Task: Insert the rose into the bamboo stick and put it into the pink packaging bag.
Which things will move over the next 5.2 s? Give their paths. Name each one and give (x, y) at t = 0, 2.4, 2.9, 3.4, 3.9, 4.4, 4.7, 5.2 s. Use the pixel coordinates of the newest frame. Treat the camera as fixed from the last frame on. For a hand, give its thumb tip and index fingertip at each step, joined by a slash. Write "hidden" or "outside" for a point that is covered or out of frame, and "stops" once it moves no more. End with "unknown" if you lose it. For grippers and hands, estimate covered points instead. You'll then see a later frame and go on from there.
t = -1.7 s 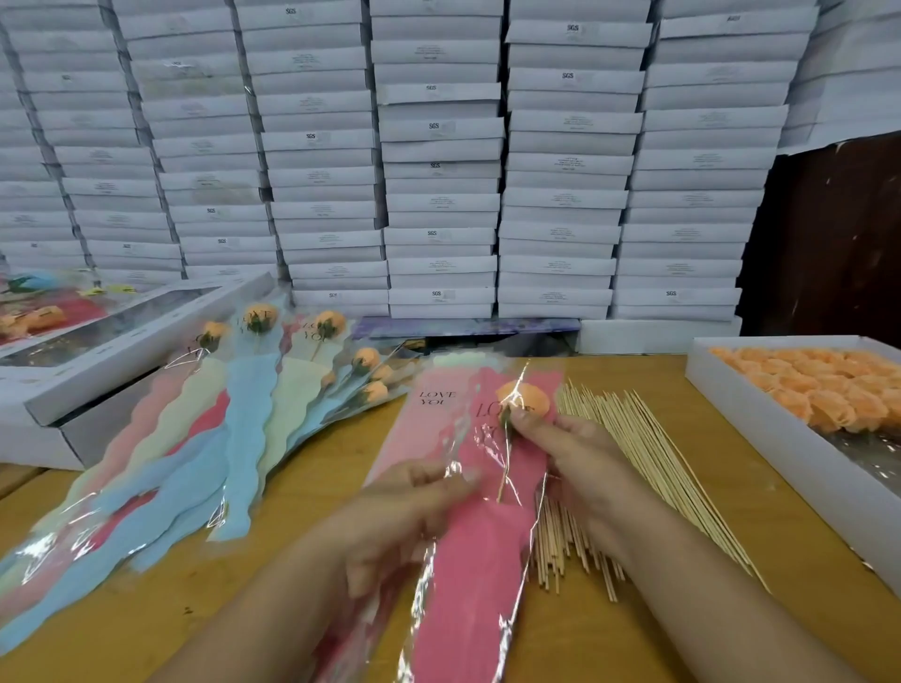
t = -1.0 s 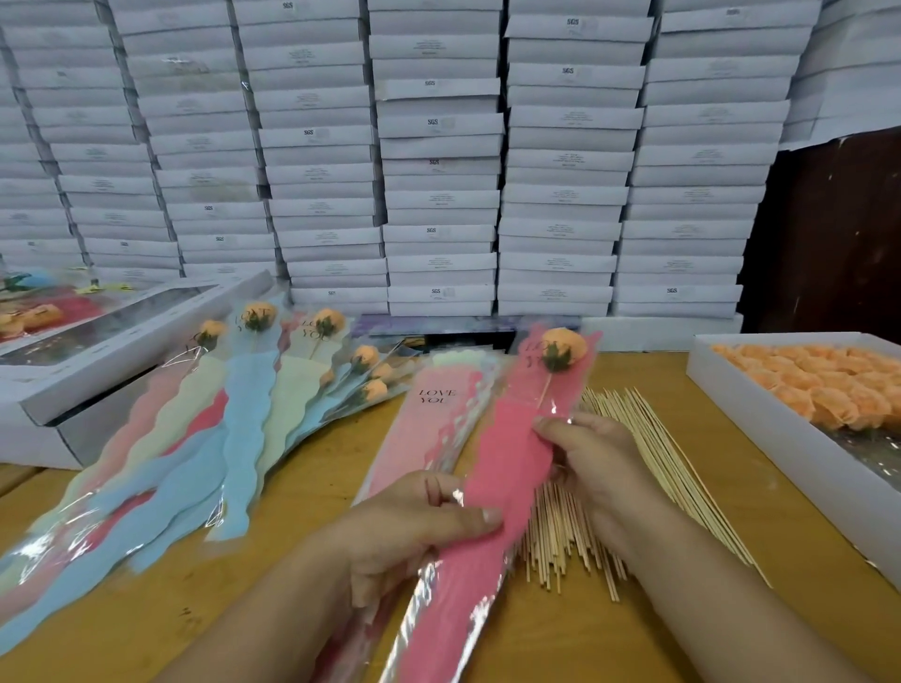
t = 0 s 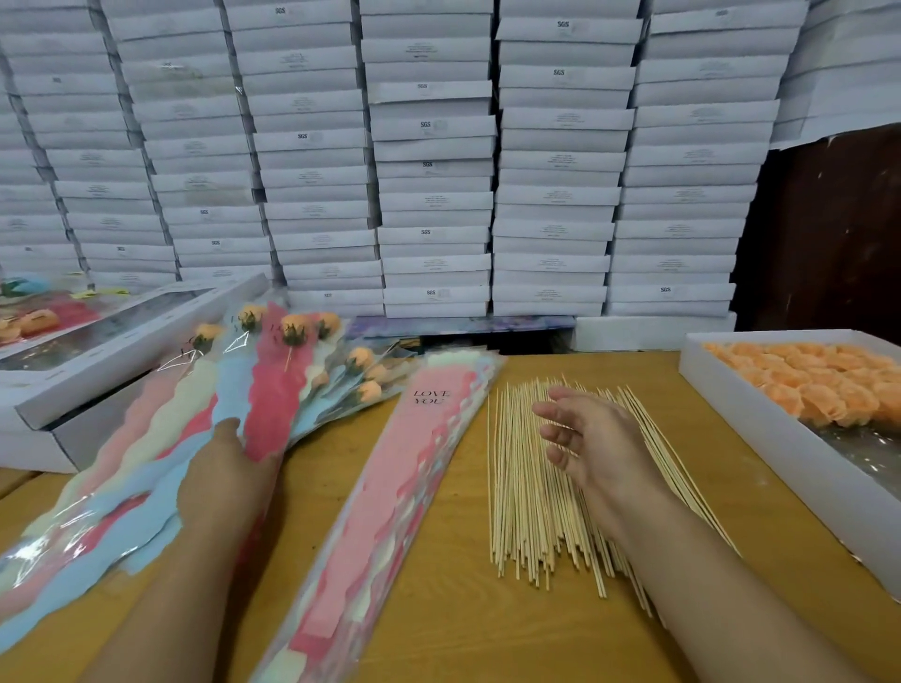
orange rose head: hidden hidden hidden hidden (457, 467) (423, 433) (406, 422) (361, 404)

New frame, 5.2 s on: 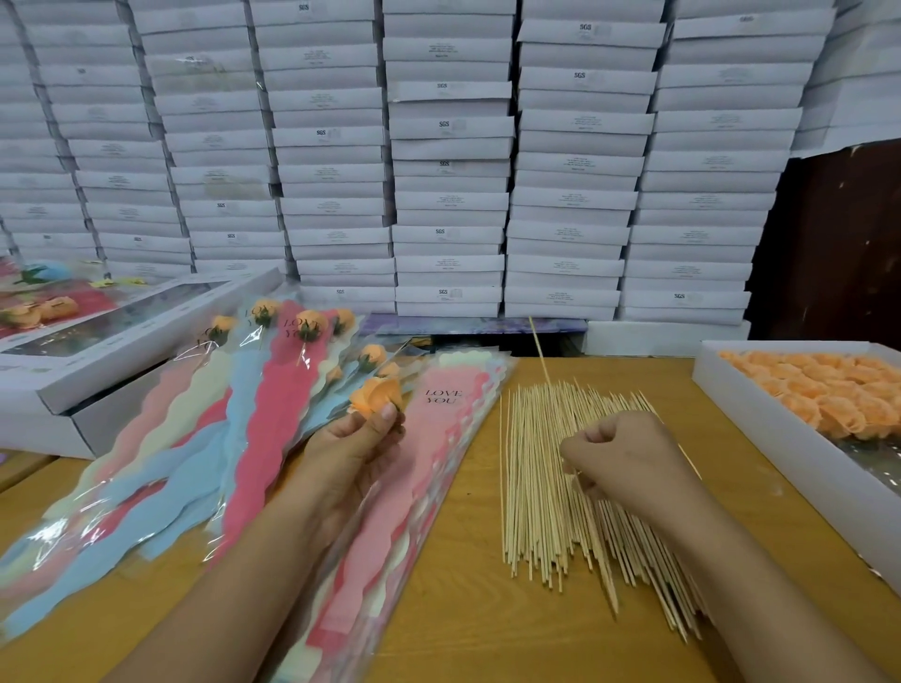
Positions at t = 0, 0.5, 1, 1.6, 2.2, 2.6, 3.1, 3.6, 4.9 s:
light pink packaging sleeve: (393, 493) (393, 493) (393, 493) (393, 493) (393, 493) (393, 493) (393, 493) (393, 493) (427, 532)
orange rose head: (377, 400) (356, 401) (349, 401) (349, 402) (345, 398) (344, 399) (347, 396) (401, 308) (481, 315)
bamboo stick: (570, 458) (530, 462) (532, 465) (533, 469) (517, 481) (515, 474) (512, 488) (525, 470) (547, 469)
left hand: (391, 412)/(400, 412) (372, 406)/(385, 414) (366, 404)/(378, 409) (369, 405)/(378, 411) (362, 402)/(374, 403) (359, 402)/(369, 404) (363, 401)/(373, 402) (401, 431)/(381, 434) (450, 463)/(457, 473)
right hand: (569, 452)/(574, 478) (531, 461)/(534, 473) (535, 464)/(543, 481) (536, 465)/(540, 483) (525, 478)/(521, 506) (510, 467)/(518, 488) (513, 478)/(510, 507) (515, 466)/(500, 472) (522, 445)/(511, 448)

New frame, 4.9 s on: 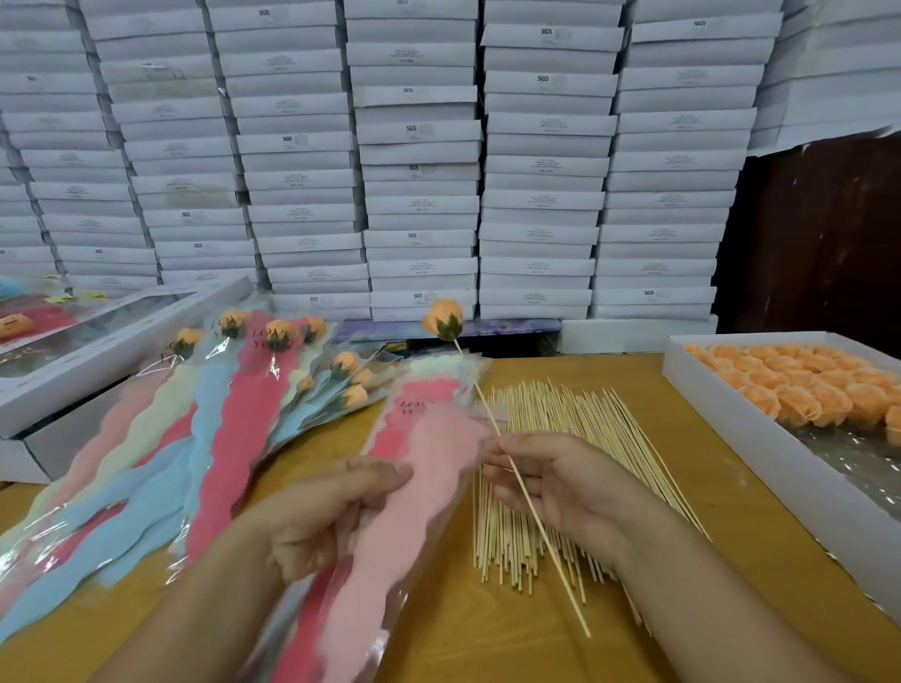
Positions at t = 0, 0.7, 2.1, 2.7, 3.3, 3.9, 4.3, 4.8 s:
light pink packaging sleeve: (394, 542) (464, 597) (403, 605) (411, 609) (405, 607) (420, 629) (419, 620) (424, 633)
orange rose head: (445, 320) (354, 311) (454, 272) (561, 44) (522, 168) (486, 247) (490, 262) (514, 298)
bamboo stick: (515, 472) (467, 499) (489, 462) (525, 271) (484, 360) (468, 421) (451, 453) (460, 491)
left hand: (420, 470)/(427, 480) (416, 435)/(439, 453) (431, 470)/(420, 461) (449, 489)/(443, 464) (433, 456)/(443, 461) (464, 504)/(446, 496) (452, 490)/(440, 481) (465, 507)/(460, 490)
right hand: (490, 449)/(479, 452) (450, 489)/(441, 503) (479, 450)/(464, 455) (518, 263)/(510, 268) (472, 368)/(466, 368) (464, 376)/(460, 374) (447, 403)/(442, 402) (485, 369)/(477, 373)

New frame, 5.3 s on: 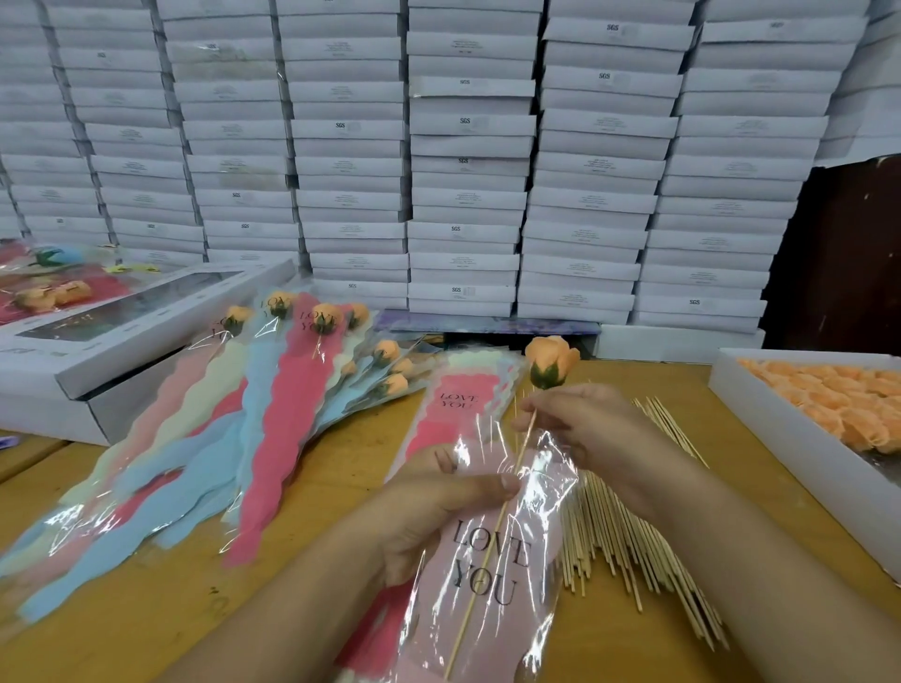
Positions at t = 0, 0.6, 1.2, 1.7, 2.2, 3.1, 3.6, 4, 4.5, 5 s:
light pink packaging sleeve: (476, 620) (469, 621) (461, 626) (459, 630) (456, 631) (426, 630) (479, 596) (509, 551) (506, 506) (484, 442)
orange rose head: (550, 360) (530, 391) (507, 435) (496, 462) (493, 474) (476, 551) (467, 473) (547, 402) (535, 353) (597, 317)
bamboo stick: (494, 535) (484, 561) (469, 598) (457, 616) (457, 624) (426, 659) (488, 604) (519, 537) (514, 485) (499, 423)
left hand: (525, 501)/(505, 479) (520, 496)/(494, 477) (513, 479)/(491, 479) (516, 478)/(512, 478) (517, 475)/(512, 479) (484, 464)/(502, 459) (432, 400)/(449, 387) (529, 482)/(515, 472) (537, 517)/(541, 511) (479, 476)/(479, 476)
right hand: (525, 400)/(514, 415) (528, 380)/(539, 386) (511, 417)/(500, 408) (513, 429)/(498, 458) (513, 437)/(494, 426) (487, 485)/(470, 451) (478, 477)/(478, 481) (536, 438)/(532, 434) (521, 459)/(514, 456) (590, 408)/(583, 404)

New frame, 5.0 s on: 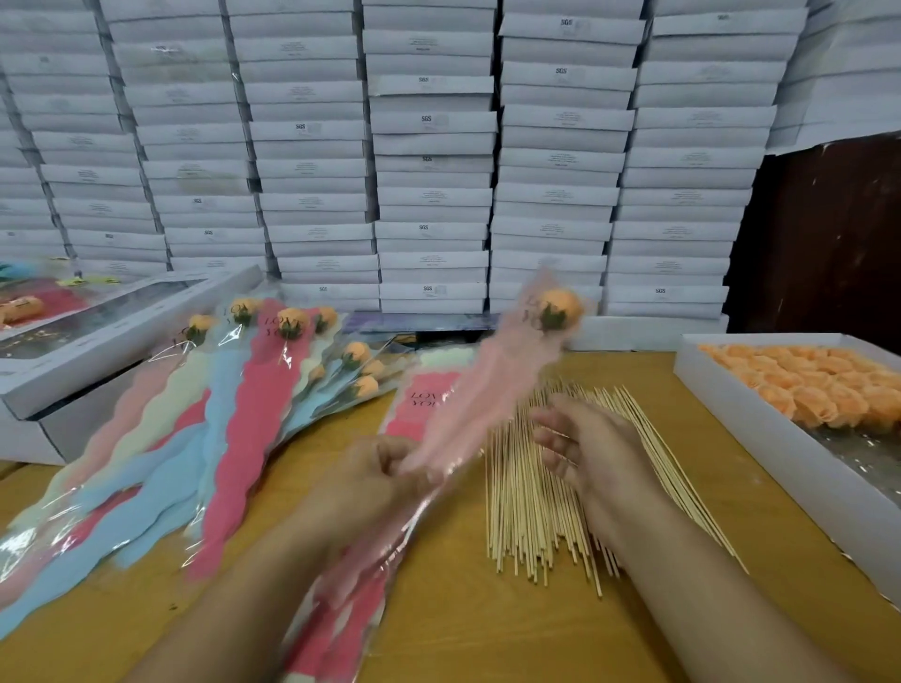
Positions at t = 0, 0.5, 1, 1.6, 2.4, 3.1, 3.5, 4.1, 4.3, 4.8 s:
light pink packaging sleeve: (450, 439) (301, 442) (292, 445) (283, 441) stops
orange rose head: (558, 310) (361, 334) stops
bamboo stick: (465, 420) (311, 423) (300, 427) stops
orange rose head: hidden hidden hidden hidden hidden hidden hidden hidden (556, 453) (465, 467)
left hand: (441, 474)/(441, 474) (310, 455)/(289, 419) (348, 448)/(319, 421) (403, 455)/(408, 434) unknown
right hand: (549, 400)/(543, 396) (546, 420)/(540, 400) (542, 426)/(531, 404) (554, 407)/(549, 389) unknown

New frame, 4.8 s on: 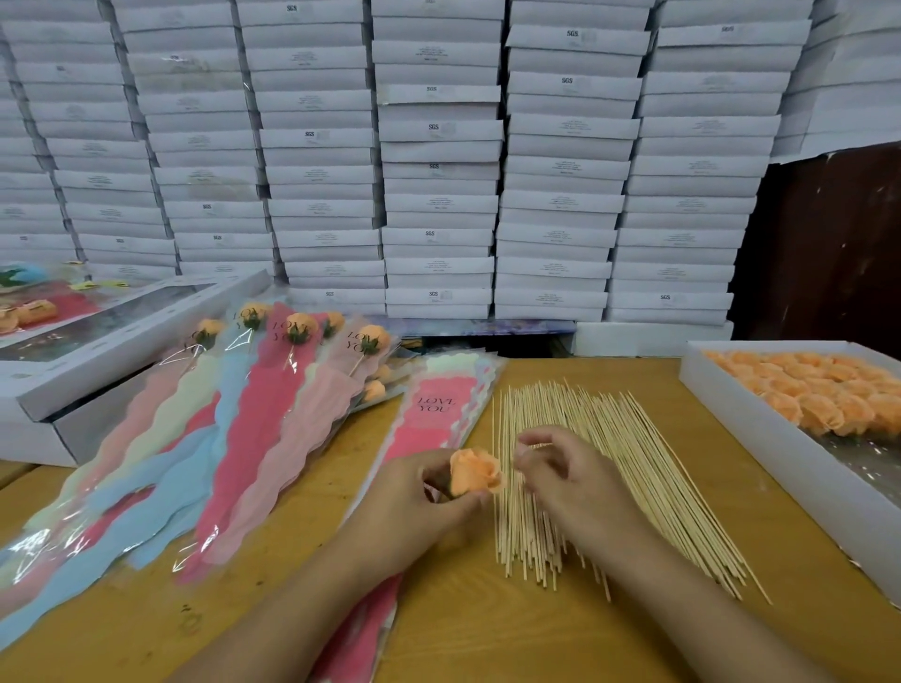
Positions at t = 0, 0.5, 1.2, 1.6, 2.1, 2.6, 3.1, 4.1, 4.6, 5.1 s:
orange rose head: (474, 472) (457, 454) (397, 419) (391, 413) (393, 416) (359, 403) (357, 403) (378, 410) (380, 410) (357, 404)
bamboo stick: hidden hidden (624, 452) (626, 454) (622, 458) (541, 466) (540, 475) (545, 491) (549, 488) (539, 481)
left hand: (489, 493)/(488, 486) (479, 478)/(474, 459) (415, 432)/(426, 429) (403, 421)/(420, 423) (405, 423)/(424, 426) (374, 405)/(391, 405) (370, 401)/(387, 403) (394, 416)/(409, 417) (396, 417)/(410, 416) (372, 403)/(388, 403)
right hand: (512, 451)/(510, 439) (564, 473)/(566, 459) (611, 428)/(602, 396) (606, 418)/(600, 387) (604, 428)/(595, 395) (540, 466)/(515, 454) (541, 475)/(516, 470) (528, 482)/(530, 502) (537, 479)/(536, 507) (530, 487)/(536, 486)

